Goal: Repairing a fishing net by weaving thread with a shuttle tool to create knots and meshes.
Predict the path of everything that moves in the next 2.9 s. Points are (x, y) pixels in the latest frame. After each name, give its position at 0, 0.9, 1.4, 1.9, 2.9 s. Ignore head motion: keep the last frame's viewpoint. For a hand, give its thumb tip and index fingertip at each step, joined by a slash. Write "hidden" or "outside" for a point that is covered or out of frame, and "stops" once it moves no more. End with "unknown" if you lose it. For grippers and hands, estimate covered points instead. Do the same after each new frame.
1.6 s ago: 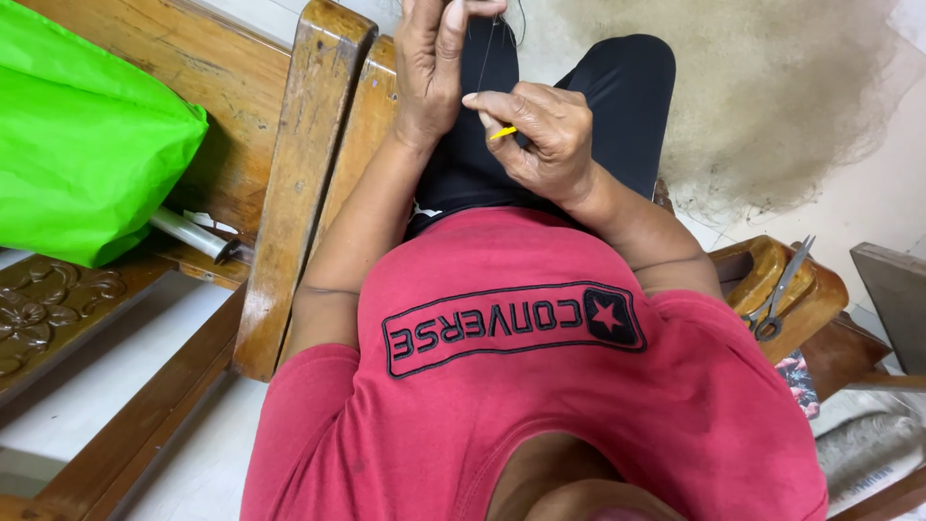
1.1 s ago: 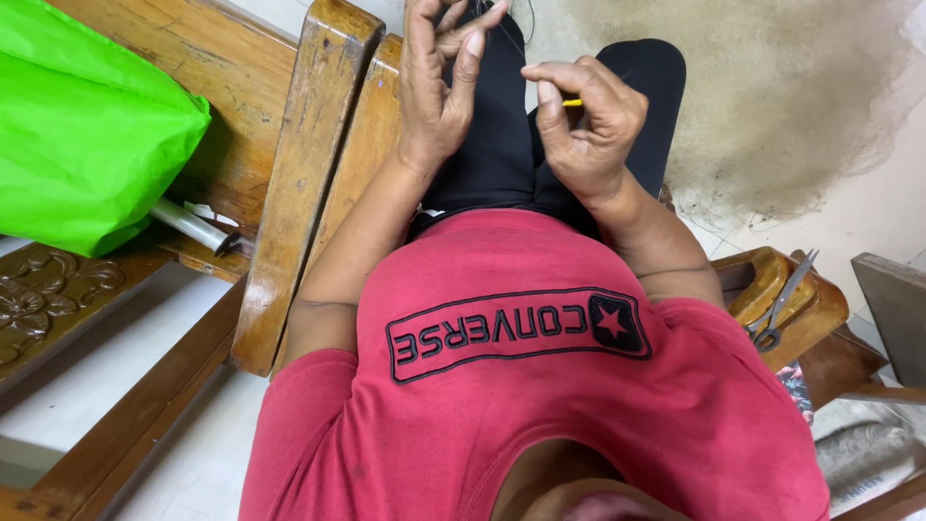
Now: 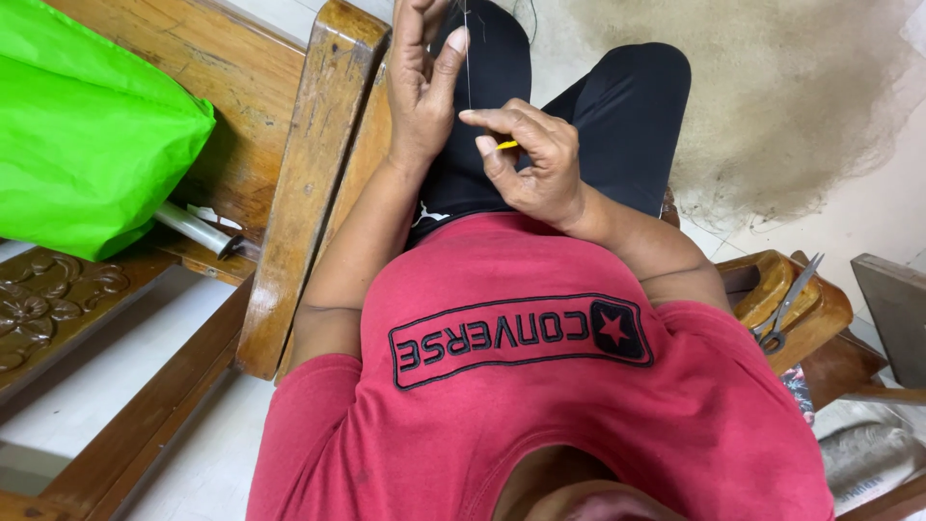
yellow netting shuttle: (508, 145) (484, 153) (517, 157) (529, 187) (540, 16)
fine mesh fishing net: (477, 12) (480, 45) (475, 45) (499, 55) (463, 38)
left hand: (461, 33)/outside (443, 67)/(467, 41) (461, 65)/(457, 58) (476, 94)/(463, 94) (428, 41)/(412, 27)
right hand: (480, 135)/(466, 114) (487, 157)/(451, 119) (506, 158)/(485, 129) (512, 190)/(485, 162) (519, 22)/(504, 47)

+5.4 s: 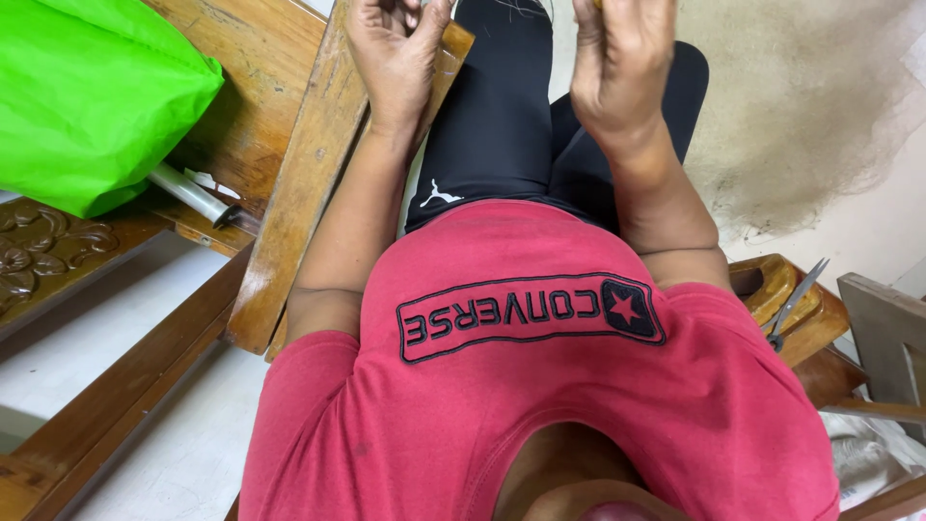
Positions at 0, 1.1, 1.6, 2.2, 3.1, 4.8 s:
yellow netting shuttle: (596, 3) (509, 55) (497, 34) (483, 47) (490, 67) hidden
fine mesh fishing net: (495, 7) outside outside (451, 2) (456, 7) (496, 15)
left hand: outside/(413, 2) outside outside outside (475, 8)/outside (487, 24)/outside
right hand: outside/(579, 2) (498, 70)/outside (477, 27)/(513, 10) (468, 62)/outside (467, 57)/outside unknown

